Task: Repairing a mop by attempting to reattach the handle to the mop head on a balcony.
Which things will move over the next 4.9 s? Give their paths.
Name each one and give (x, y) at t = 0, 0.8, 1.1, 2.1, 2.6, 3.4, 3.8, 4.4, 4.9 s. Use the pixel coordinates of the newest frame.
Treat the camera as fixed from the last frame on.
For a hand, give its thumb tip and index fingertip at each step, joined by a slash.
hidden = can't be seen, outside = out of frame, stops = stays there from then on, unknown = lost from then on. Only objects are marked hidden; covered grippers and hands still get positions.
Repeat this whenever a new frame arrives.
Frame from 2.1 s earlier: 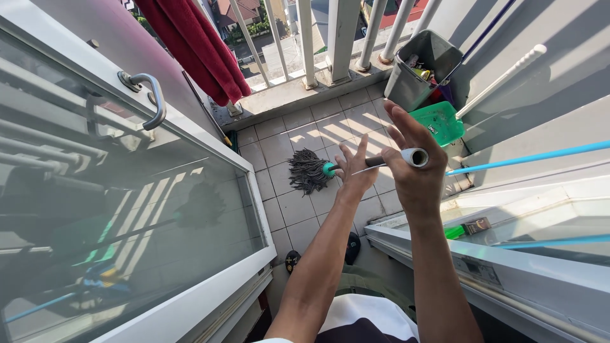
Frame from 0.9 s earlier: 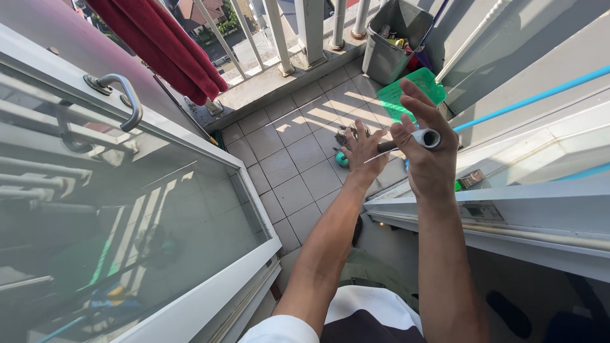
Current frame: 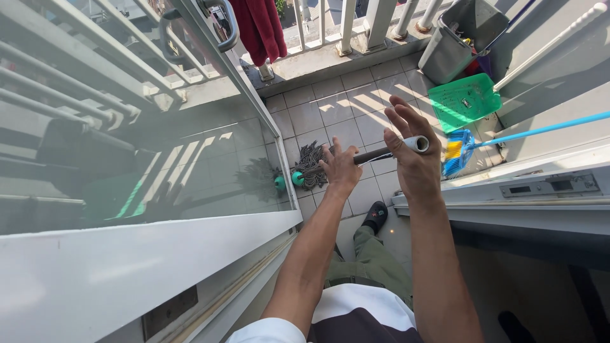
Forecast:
grey string mop with green collar and long handle: (301, 178) (311, 189) (357, 180) (443, 150) (423, 182) (340, 260) (320, 259) (310, 226) (310, 230)
left hand: (363, 166)/(359, 151) (361, 171)/(361, 162) (399, 164)/(400, 152) (476, 159)/(450, 126) (455, 190)/(448, 145) (394, 239)/(394, 197) (374, 237)/(380, 204) (354, 224)/(355, 209) (344, 227)/(339, 213)
right hand: (386, 137)/(398, 110) (378, 160)/(389, 123) (433, 149)/(452, 106) (481, 144)/(487, 114) (494, 189)/(515, 156) (437, 266)/(458, 236) (417, 266)/(434, 231) (383, 276)/(392, 250) (360, 300)/(356, 275)

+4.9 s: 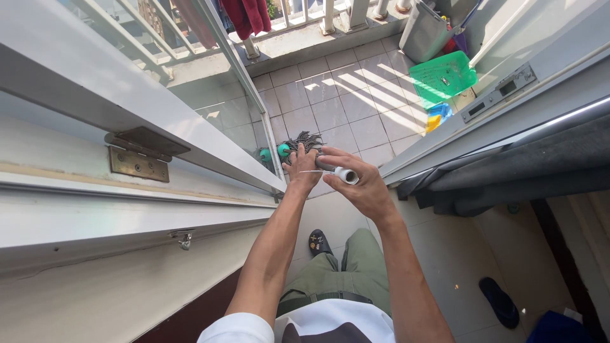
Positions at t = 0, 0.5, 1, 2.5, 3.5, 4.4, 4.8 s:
grey string mop with green collar and long handle: (285, 151) (291, 158) (297, 153) (273, 35) (270, 26) (306, 88) (325, 111)
left hand: (321, 166)/(317, 154) (336, 170)/(327, 157) (338, 169)/(337, 157) (302, 72)/(301, 67) (309, 68)/(304, 53) (354, 115)/(345, 99) (369, 130)/(363, 119)
right hand: (324, 180)/(320, 160) (338, 185)/(329, 180) (349, 194)/(340, 190) (299, 68)/(291, 61) (298, 53)/(292, 39) (339, 111)/(332, 88) (356, 129)/(347, 98)

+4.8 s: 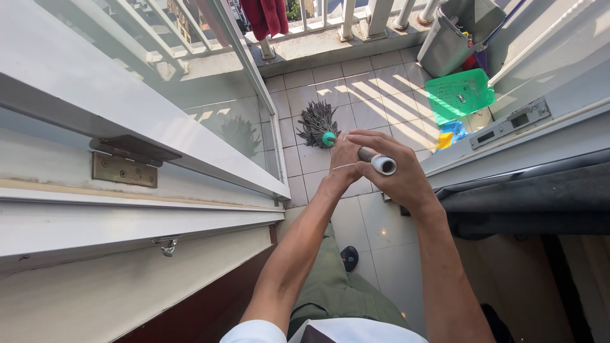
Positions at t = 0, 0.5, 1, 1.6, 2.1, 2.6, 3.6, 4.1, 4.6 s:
grey string mop with green collar and long handle: (329, 139) (339, 130) (340, 89) (335, 40) (331, 25) (331, 34) (352, 109) (372, 134) (378, 111)
left hand: (375, 159)/(369, 146) (369, 150)/(358, 129) (364, 123)/(364, 112) (354, 81)/(355, 75) (346, 68)/(345, 60) (354, 75)/(344, 64) (387, 134)/(383, 126) (403, 162)/(405, 145) (410, 137)/(412, 123)
right hand: (357, 169)/(350, 137) (360, 154)/(356, 125) (363, 116)/(365, 93) (349, 63)/(354, 44) (335, 50)/(338, 36) (334, 68)/(340, 53) (378, 126)/(386, 99) (395, 148)/(404, 119) (415, 104)/(422, 89)

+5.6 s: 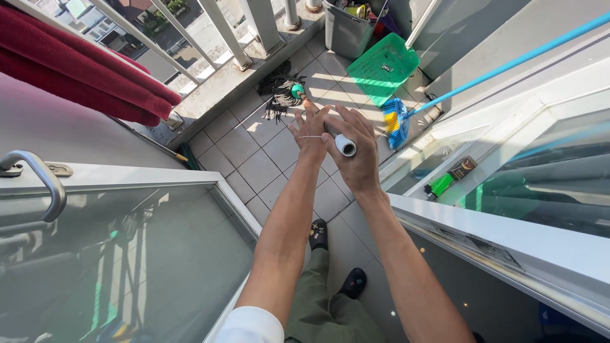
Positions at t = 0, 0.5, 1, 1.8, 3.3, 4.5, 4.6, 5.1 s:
grey string mop with green collar and long handle: (301, 95) (300, 89) (294, 115) (355, 219) (348, 189) (360, 101) (357, 95) (343, 60)
left hand: (329, 127)/(328, 106) (327, 128)/(322, 109) (344, 139)/(342, 115) (401, 217)/(407, 204) (397, 204)/(398, 185) (413, 132)/(413, 112) (405, 122)/(409, 104) (388, 92)/(387, 75)
right hand: (324, 138)/(326, 119) (310, 151)/(315, 131) (327, 165)/(333, 136) (392, 276)/(394, 249) (385, 242)/(386, 221) (409, 126)/(417, 110) (410, 113)/(419, 97) (388, 74)/(392, 60)

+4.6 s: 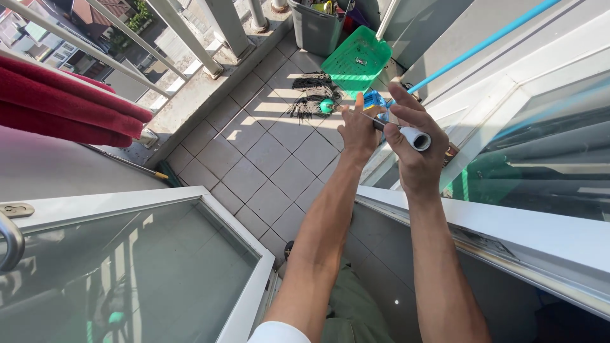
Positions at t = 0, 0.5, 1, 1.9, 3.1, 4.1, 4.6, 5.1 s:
grey string mop with green collar and long handle: (330, 107) (312, 69) (288, 54) (219, 104) (150, 245) (245, 191) (306, 119) (312, 134)
left hand: (383, 128)/(385, 109) (363, 96)/(360, 79) (331, 77)/(326, 54) (275, 105)/(280, 65) (231, 185)/(214, 169) (322, 139)/(285, 113) (370, 105)/(336, 75) (364, 119)/(349, 91)
right hand: (386, 128)/(393, 111) (359, 85)/(362, 70) (324, 69)/(321, 44) (269, 96)/(280, 42) (190, 230)/(170, 183) (299, 167)/(283, 136) (338, 114)/(328, 82) (349, 139)/(348, 96)

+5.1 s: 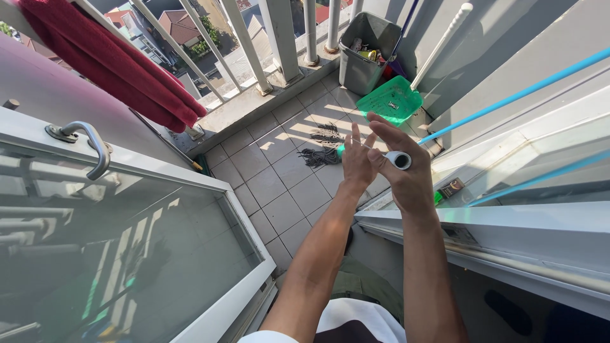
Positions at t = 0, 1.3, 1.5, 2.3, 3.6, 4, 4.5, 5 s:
grey string mop with green collar and long handle: (340, 152) (214, 296) (214, 301) (284, 275) (295, 282) outside outside outside
left hand: (382, 154)/(375, 129) (289, 242)/(281, 225) (287, 242)/(273, 225) (345, 220)/(322, 186) (355, 244)/(337, 206) (311, 276)/(289, 242) (282, 299)/(260, 272) (288, 305)/(268, 277)
right hand: (368, 154)/(374, 126) (261, 286)/(263, 241) (258, 284)/(258, 239) (325, 262)/(323, 213) (302, 293)/(328, 242) outside/(263, 308) outside/(241, 337) outside

